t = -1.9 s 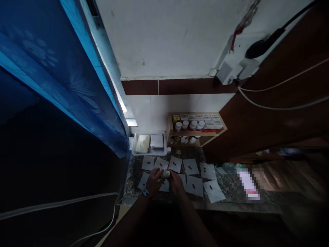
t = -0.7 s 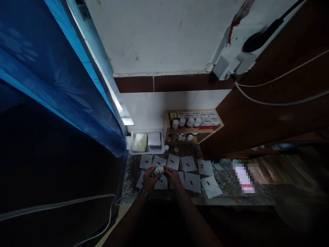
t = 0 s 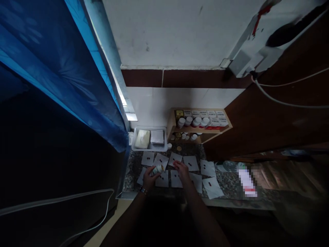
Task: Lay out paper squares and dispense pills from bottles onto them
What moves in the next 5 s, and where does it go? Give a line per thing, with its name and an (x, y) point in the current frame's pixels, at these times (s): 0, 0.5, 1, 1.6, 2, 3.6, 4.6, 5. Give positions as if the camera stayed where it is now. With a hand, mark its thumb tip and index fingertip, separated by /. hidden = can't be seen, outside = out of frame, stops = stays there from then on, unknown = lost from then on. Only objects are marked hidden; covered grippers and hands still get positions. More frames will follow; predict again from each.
small white pill bottle: (158, 169) (155, 171) (154, 172) (147, 172) (146, 170) (181, 169) (176, 168) (174, 169)
left hand: (159, 174)/(156, 168) (157, 175)/(154, 169) (156, 176)/(153, 170) (149, 175)/(145, 170) (148, 172)/(145, 168) (178, 172)/(181, 168) (175, 175)/(174, 166) (175, 173)/(172, 167)
right hand: (174, 163)/(175, 162) (178, 162)/(175, 158) (176, 159)/(174, 158) (163, 152)/(165, 153) (163, 152)/(164, 153) (186, 164)/(182, 165) (184, 169)/(184, 166) (195, 161)/(193, 159)

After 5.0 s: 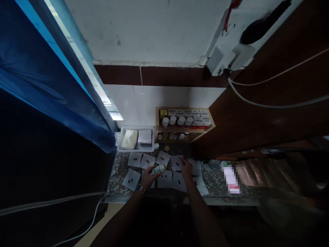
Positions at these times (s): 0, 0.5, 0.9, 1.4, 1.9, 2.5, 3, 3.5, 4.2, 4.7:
small white pill bottle: (159, 169) (154, 169) (154, 172) (153, 171) (162, 174) (160, 176) (176, 183) (183, 183) (175, 179) (173, 180)
white paper square: (202, 187) (202, 187) (202, 187) (202, 187) (202, 187) (202, 187) (196, 186) (195, 186) (198, 186) (198, 186)
left hand: (160, 174)/(157, 167) (155, 173)/(152, 166) (156, 176)/(153, 169) (155, 175)/(152, 169) (163, 179)/(161, 171) (161, 180)/(159, 172) (177, 189)/(176, 179) (183, 190)/(182, 179) (176, 184)/(174, 175) (174, 185)/(172, 177)
right hand: (181, 161)/(180, 158) (183, 162)/(182, 158) (196, 169)/(195, 164) (196, 168)/(195, 164) (176, 173)/(176, 169) (191, 182)/(188, 178) (203, 187)/(199, 183) (197, 183)/(198, 180) (192, 190)/(190, 190) (188, 188)/(188, 185)

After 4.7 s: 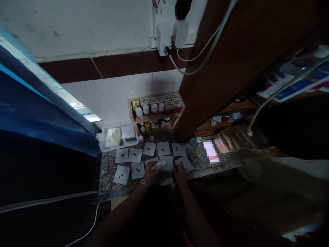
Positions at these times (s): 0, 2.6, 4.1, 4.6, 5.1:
small white pill bottle: (159, 165) (159, 168) (151, 163) (158, 166) (154, 164)
left hand: (160, 169)/(158, 162) (158, 172)/(157, 165) (153, 169)/(151, 161) (154, 169)/(158, 162) (151, 168)/(153, 159)

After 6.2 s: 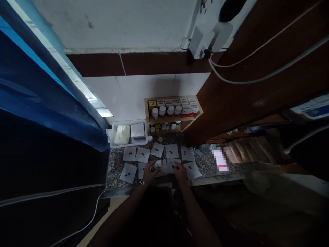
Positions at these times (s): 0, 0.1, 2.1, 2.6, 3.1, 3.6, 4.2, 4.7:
left hand: (159, 169)/(157, 162) (159, 170)/(157, 161) (156, 175)/(160, 169) (154, 173)/(158, 168) (154, 174)/(156, 168) (158, 176)/(159, 168) (154, 174)/(157, 168) (150, 174)/(150, 167)
right hand: (175, 166)/(174, 163) (177, 166)/(175, 163) (162, 168)/(159, 166) (160, 167)/(158, 165) unknown

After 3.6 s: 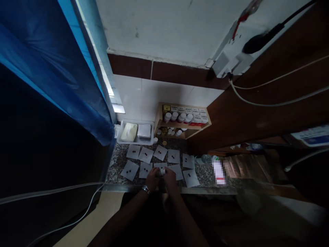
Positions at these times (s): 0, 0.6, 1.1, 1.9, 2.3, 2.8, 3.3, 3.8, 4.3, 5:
small white pill bottle: (161, 172) (160, 171) (155, 169) (151, 169) (151, 170) (144, 168) (145, 167) (143, 167) (146, 169) (139, 170)
left hand: (158, 177)/(160, 169) (156, 174)/(160, 169) (152, 174)/(153, 167) (150, 173)/(149, 166) (147, 176)/(148, 168) (139, 172)/(143, 167) (141, 170)/(144, 164) (140, 171)/(141, 164) (141, 173)/(144, 167) (139, 174)/(138, 167)
right hand: (164, 172)/(161, 168) (162, 169)/(162, 166) (160, 166)/(160, 163) (163, 169)/(162, 165) (157, 167)/(154, 167) (147, 167)/(145, 165) (149, 165)/(148, 163) (148, 166)/(148, 163) stops

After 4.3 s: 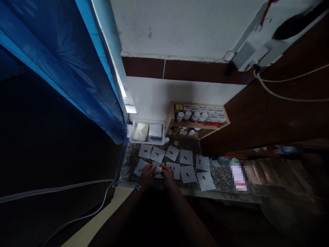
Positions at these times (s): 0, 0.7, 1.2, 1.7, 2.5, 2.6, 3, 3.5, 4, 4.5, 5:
small white pill bottle: (158, 169) (152, 170) (148, 169) (154, 171) stops
left hand: (153, 172)/(157, 167) (152, 174)/(150, 167) (149, 173)/(147, 166) (151, 175)/(151, 169) (153, 173)/(154, 166) stops

